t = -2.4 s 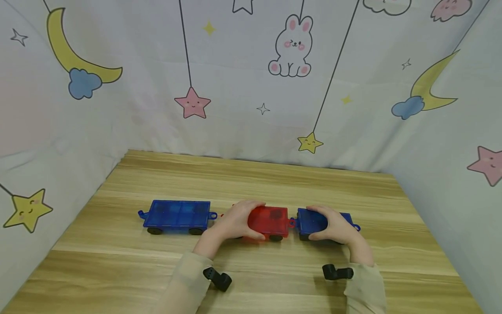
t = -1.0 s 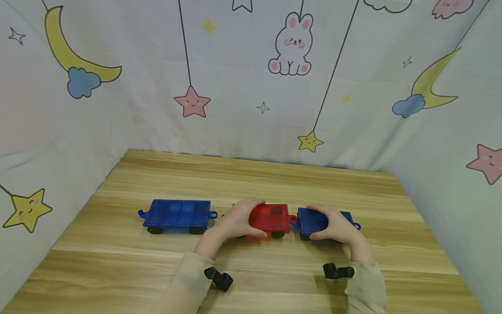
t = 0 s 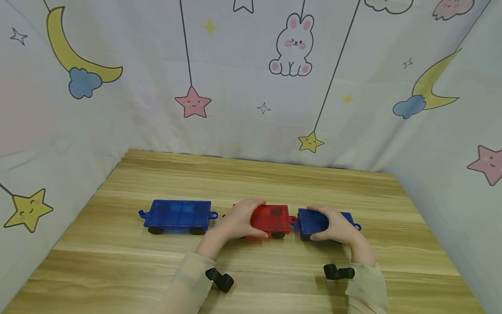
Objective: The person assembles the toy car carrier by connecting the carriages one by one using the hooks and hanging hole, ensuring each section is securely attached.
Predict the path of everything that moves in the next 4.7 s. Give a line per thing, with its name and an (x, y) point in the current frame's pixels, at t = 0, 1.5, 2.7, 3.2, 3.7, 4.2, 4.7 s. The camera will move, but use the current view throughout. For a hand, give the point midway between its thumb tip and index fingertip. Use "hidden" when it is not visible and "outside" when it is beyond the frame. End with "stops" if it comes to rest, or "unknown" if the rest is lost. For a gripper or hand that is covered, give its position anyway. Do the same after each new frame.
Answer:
right hand: (303, 220) (303, 220) (299, 212) (282, 203) (262, 209) (255, 216) (256, 216)

